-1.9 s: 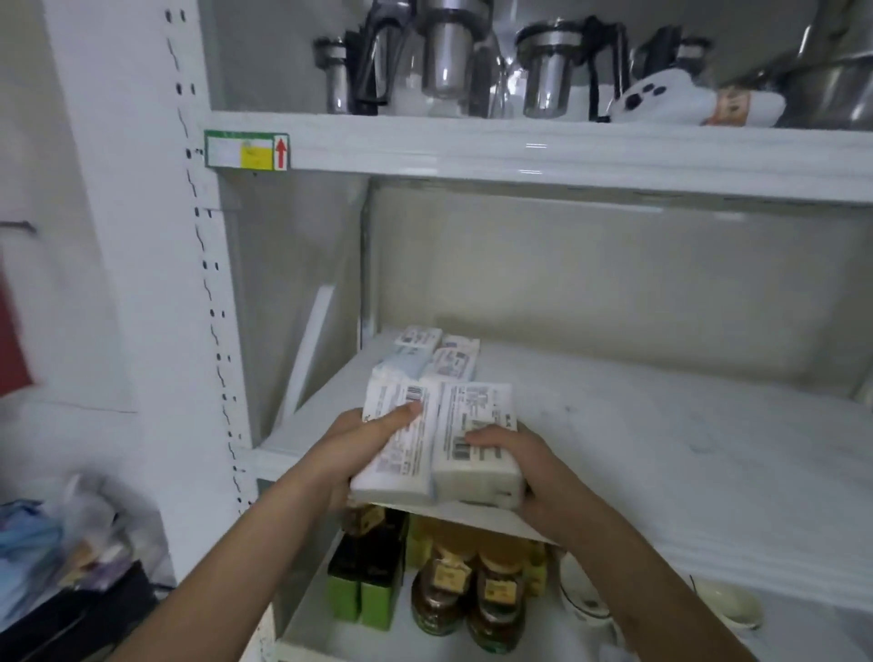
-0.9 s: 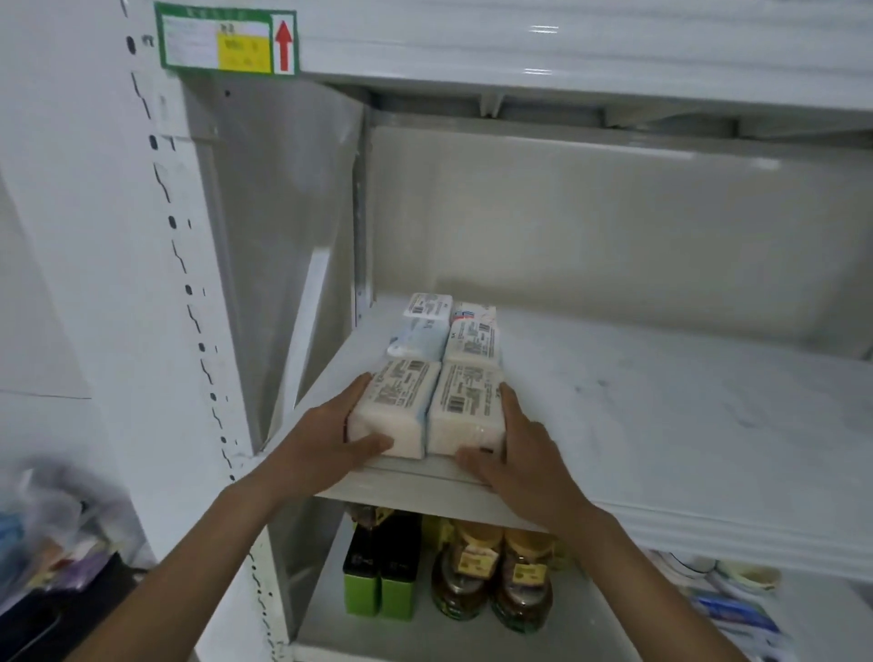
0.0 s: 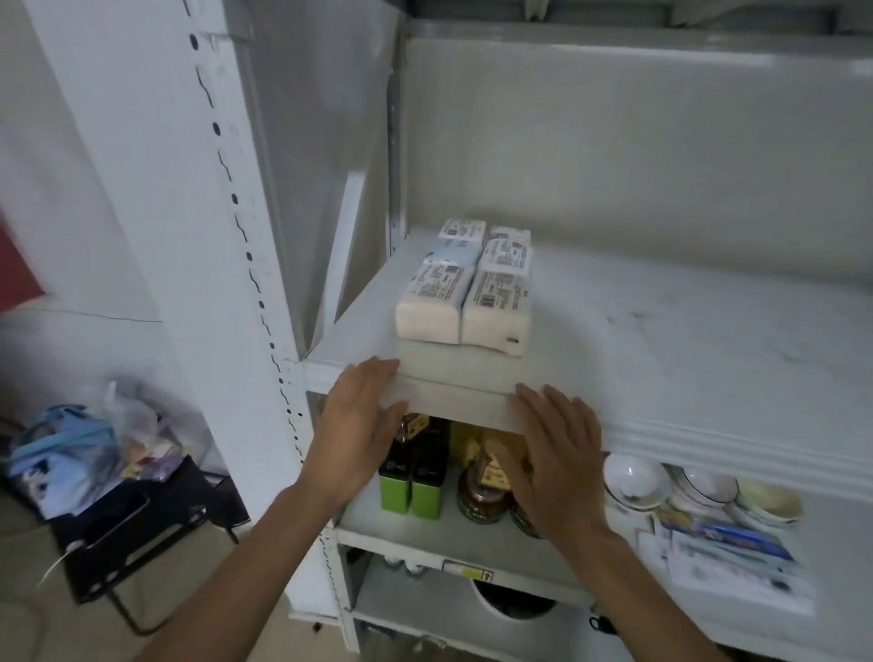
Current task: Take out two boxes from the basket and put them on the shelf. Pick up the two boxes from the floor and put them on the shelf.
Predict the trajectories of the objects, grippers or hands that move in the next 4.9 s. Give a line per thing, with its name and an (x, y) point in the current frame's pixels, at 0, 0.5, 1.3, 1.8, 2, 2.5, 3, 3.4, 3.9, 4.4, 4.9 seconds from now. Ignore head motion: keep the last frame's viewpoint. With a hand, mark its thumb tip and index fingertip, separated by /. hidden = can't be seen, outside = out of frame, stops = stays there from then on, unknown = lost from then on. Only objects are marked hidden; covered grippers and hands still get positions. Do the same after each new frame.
light blue tissue pack: hidden outside outside outside outside outside outside outside outside (177, 626) (325, 466)
white tissue pack with blue edge: hidden outside outside outside outside outside outside outside outside (289, 582) (448, 480)
left hand: (404, 404)/(391, 363) outside/(357, 621) outside outside outside outside outside outside outside (183, 575)/(202, 594) (334, 413)/(351, 432)
right hand: (500, 434)/(514, 403) outside/(472, 622) outside outside outside outside outside outside outside (249, 630)/(271, 600) (425, 517)/(426, 472)

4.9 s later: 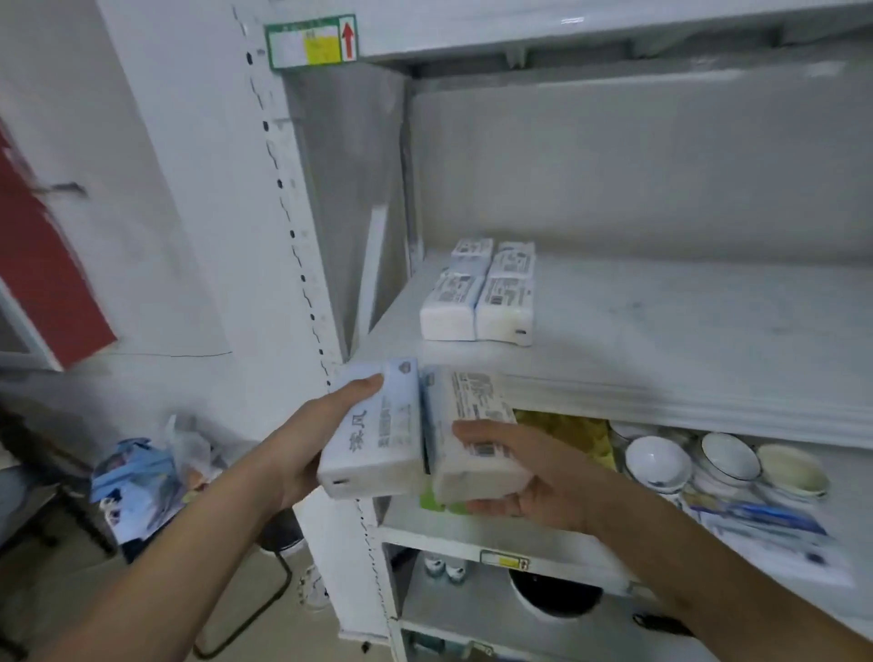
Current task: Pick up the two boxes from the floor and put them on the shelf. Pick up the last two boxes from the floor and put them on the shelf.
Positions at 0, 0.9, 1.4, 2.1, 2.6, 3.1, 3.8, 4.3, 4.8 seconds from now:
light blue tissue pack: (374, 429) (594, 334) (590, 326) (563, 273) (561, 260) stops
white tissue pack with blue edge: (472, 434) (670, 341) (652, 327) (603, 275) (597, 262) stops
left hand: (379, 383)/(392, 404) (613, 305)/(582, 312) (561, 352)/(578, 331) (552, 280)/(562, 262) (543, 266)/(551, 253) (546, 282)/(552, 262) (469, 644)/(451, 597) outside outside
right hand: (453, 448)/(454, 430) (651, 321)/(662, 324) (642, 353)/(657, 295) (592, 294)/(608, 254) (588, 280)/(599, 248) (593, 308)/(621, 269) (576, 631)/(587, 603) outside outside

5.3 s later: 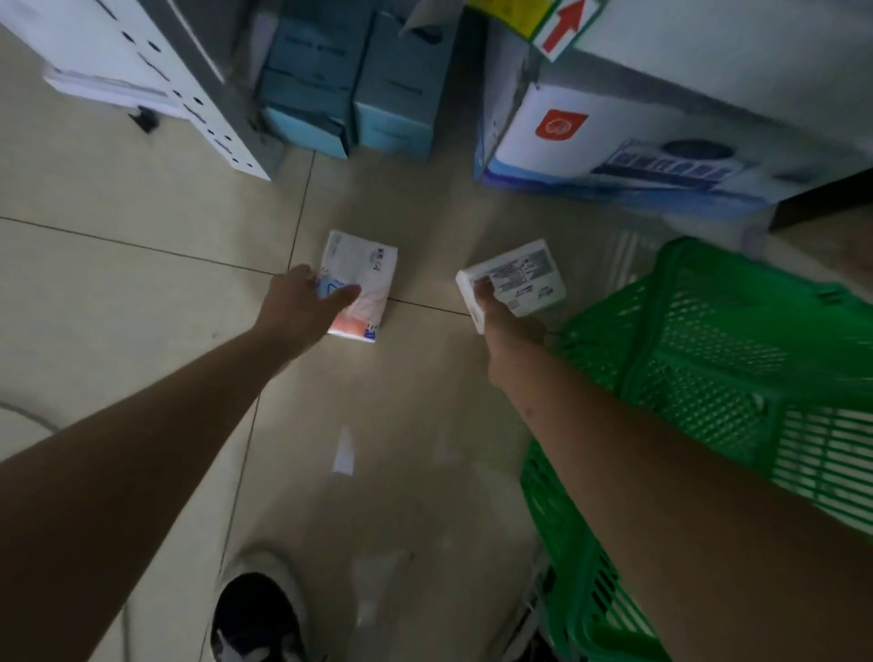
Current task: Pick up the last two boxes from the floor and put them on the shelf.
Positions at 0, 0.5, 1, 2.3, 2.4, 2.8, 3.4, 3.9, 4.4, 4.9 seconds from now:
white and orange tissue pack: (356, 285) (339, 339) (43, 541) hidden hidden hidden hidden hidden hidden hidden
white tissue pack with dark label: (513, 284) (483, 307) (407, 296) hidden hidden hidden hidden hidden hidden hidden
left hand: (353, 288)/(325, 287) (344, 357)/(317, 335) (253, 501)/(230, 421) unknown
right hand: (475, 278)/(502, 314) (447, 320)/(484, 328) (399, 274)/(420, 312) unknown

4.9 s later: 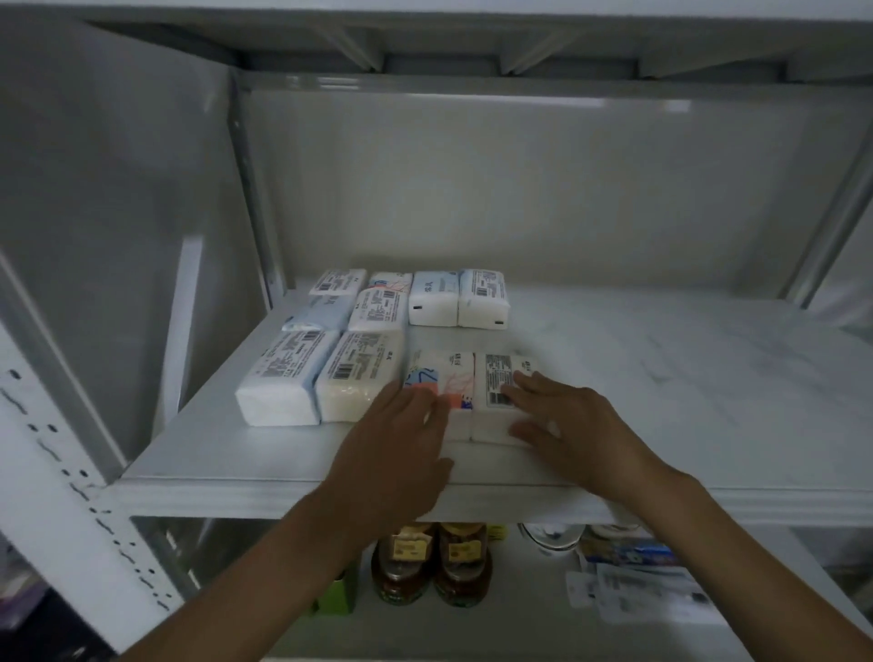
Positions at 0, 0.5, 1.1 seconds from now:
white and orange tissue pack: (441, 392) (437, 353) (436, 331)
white tissue pack with dark label: (505, 396) (490, 356) (485, 337)
left hand: (447, 464)/(442, 402) (475, 396)/(437, 361) (473, 376)/(439, 339)
right hand: (514, 423)/(504, 380) (503, 383)/(496, 348) (495, 362)/(488, 334)

